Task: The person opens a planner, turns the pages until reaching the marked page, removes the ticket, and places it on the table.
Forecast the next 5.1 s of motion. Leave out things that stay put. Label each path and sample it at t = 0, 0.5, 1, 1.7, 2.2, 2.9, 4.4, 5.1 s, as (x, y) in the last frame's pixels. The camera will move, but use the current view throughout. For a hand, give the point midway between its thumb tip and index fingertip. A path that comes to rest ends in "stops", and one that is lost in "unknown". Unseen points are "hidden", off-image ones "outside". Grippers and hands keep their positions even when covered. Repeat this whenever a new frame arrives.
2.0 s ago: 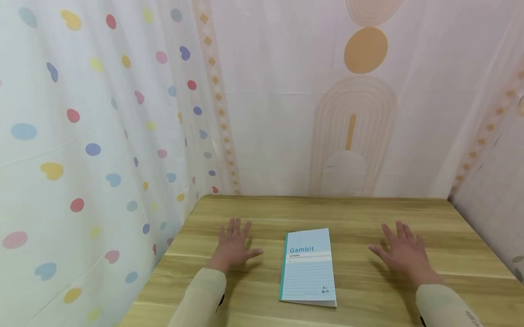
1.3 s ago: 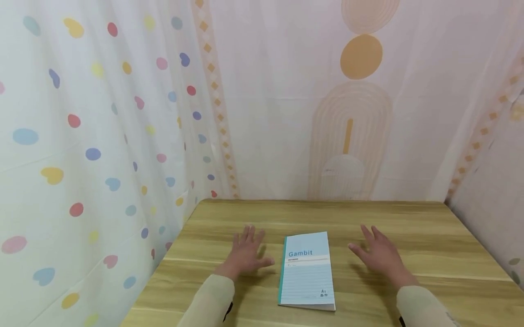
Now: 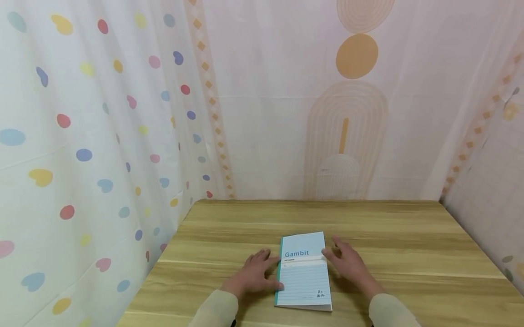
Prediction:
light blue Gambit notebook: (304, 271) (304, 271) (303, 271) (304, 270) (305, 268) (304, 274) (292, 273) (303, 278)
right hand: (316, 241) (311, 243) (309, 237) (308, 230) (301, 222) (279, 221) (301, 264) (311, 267)

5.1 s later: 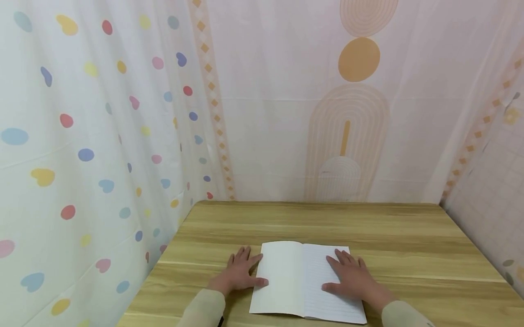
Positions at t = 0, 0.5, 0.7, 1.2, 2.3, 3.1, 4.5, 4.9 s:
right hand: (312, 269) (328, 258) (329, 257) unknown

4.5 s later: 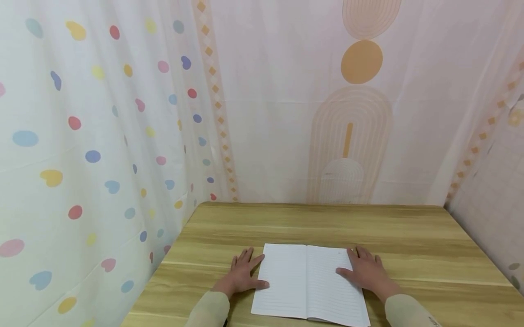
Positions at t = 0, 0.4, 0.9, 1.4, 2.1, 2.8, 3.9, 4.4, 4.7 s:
right hand: (329, 258) (330, 258) (329, 258) (326, 253) (321, 229) (279, 270) (302, 267) (329, 257) (332, 257)

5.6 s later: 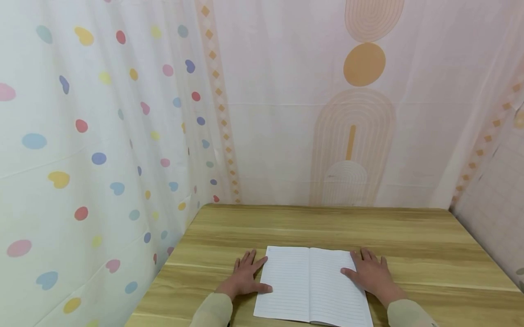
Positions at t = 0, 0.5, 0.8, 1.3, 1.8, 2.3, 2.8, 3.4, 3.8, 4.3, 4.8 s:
right hand: (333, 260) (330, 258) (326, 248) (319, 230) (287, 256) (286, 287) (313, 267) (334, 260) (333, 260) (329, 260) (330, 239)

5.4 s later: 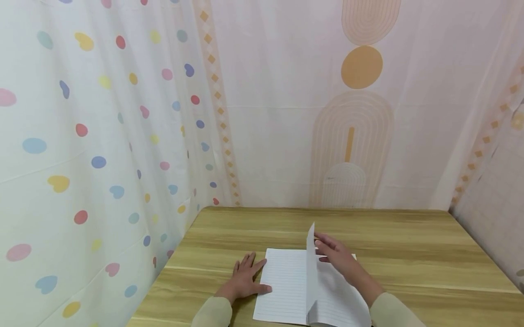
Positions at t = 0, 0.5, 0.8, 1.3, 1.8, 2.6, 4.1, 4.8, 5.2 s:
left hand: (257, 271) (252, 260) unknown
right hand: (302, 238) (285, 288) (287, 288) (315, 270) unknown

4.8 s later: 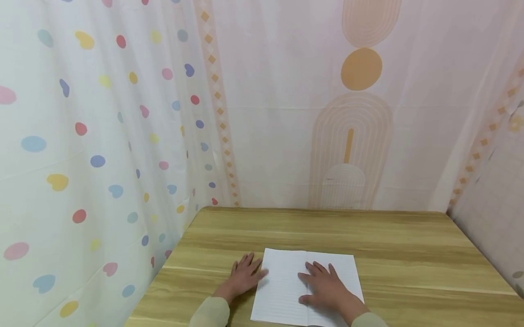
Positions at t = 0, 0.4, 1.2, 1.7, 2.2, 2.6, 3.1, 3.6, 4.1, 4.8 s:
right hand: (287, 286) (295, 277) (325, 263) (331, 262) (332, 261) (331, 262) (330, 261) (325, 236) (293, 242) (282, 288)

